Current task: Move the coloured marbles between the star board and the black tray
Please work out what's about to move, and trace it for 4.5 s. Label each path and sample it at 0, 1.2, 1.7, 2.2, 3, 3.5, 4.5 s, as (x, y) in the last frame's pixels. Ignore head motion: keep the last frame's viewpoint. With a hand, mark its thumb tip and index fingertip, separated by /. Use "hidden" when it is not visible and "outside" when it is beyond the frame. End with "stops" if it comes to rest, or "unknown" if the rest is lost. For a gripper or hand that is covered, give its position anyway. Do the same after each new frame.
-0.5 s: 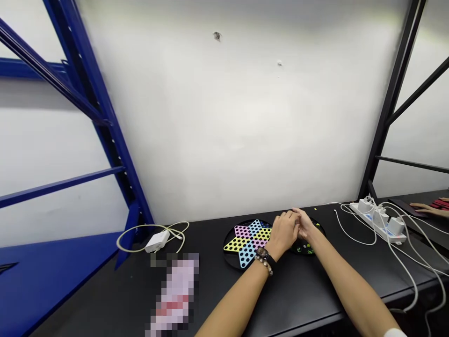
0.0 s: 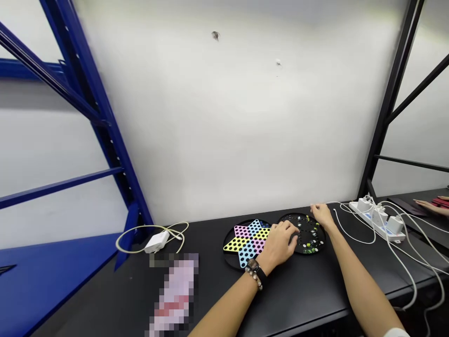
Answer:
left hand: (296, 237)/(299, 234) (245, 218)/(249, 219) (247, 220)/(252, 222) (249, 222)/(254, 225) (270, 236)/(271, 241) stops

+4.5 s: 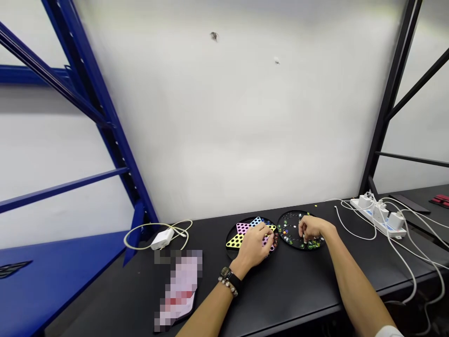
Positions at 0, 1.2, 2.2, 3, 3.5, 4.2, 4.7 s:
left hand: (272, 234)/(272, 239) (271, 235)/(271, 239) (271, 235)/(271, 241) (272, 235)/(272, 241) (272, 235)/(272, 241) (272, 237)/(273, 242) (288, 242)/(292, 242)
right hand: (307, 242)/(303, 239) (309, 246)/(306, 241) (322, 232)/(325, 228) (302, 208)/(305, 214) (298, 215)/(298, 218) (298, 209)/(298, 212) (297, 203)/(297, 209)

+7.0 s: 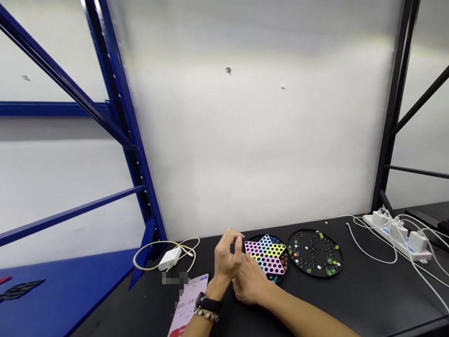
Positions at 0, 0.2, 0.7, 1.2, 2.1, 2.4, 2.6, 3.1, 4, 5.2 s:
left hand: (239, 236)/(243, 240) (238, 236)/(242, 240) (240, 237)/(245, 242) (240, 238)/(244, 242) (250, 241)/(253, 246) (252, 243)/(255, 247) (254, 243)/(257, 248) (257, 244)/(260, 251) stops
right hand: (233, 280)/(230, 267) (235, 276)/(235, 269) (234, 278)/(239, 277) (227, 281)/(228, 272) (311, 229)/(311, 226) (317, 232)/(316, 231) (319, 233)/(317, 234) (317, 232)/(322, 239) (329, 252)/(328, 247) (319, 231)/(319, 230)

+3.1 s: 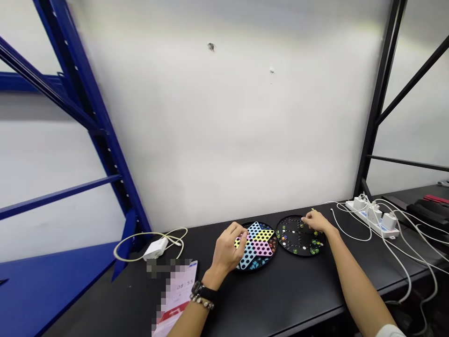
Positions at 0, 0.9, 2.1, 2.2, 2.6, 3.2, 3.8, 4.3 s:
right hand: (302, 220)/(307, 226) (313, 237)/(312, 233) (305, 219)/(305, 218) (305, 219)/(305, 219) (306, 219)/(307, 220) (288, 226)/(290, 227) (296, 211)/(303, 220) (322, 246)/(322, 245)

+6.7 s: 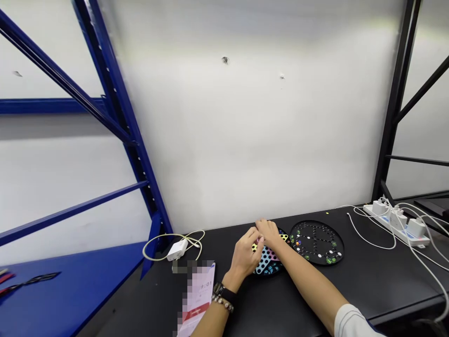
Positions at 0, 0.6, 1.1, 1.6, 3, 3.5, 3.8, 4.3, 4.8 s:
right hand: (255, 228)/(257, 228) (258, 233)/(257, 232) (289, 230)/(287, 231) (286, 231)/(285, 231) (313, 259)/(322, 264) (314, 238)/(323, 252) (303, 260)/(306, 260) (308, 219)/(311, 227) (297, 225)/(299, 231)

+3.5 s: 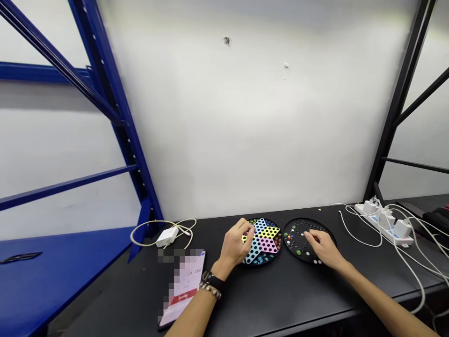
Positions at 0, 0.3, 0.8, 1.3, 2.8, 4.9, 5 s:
left hand: (252, 228)/(253, 236) (252, 229)/(253, 236) (252, 229)/(252, 236) (252, 229)/(252, 236) (231, 220)/(235, 226) (234, 223)/(237, 229) (235, 222)/(238, 229)
right hand: (305, 234)/(312, 248) (292, 254)/(296, 254) (300, 215)/(303, 223) (289, 221)/(291, 227) (289, 235)/(289, 236) (224, 229)/(225, 222) (225, 230)/(225, 220)

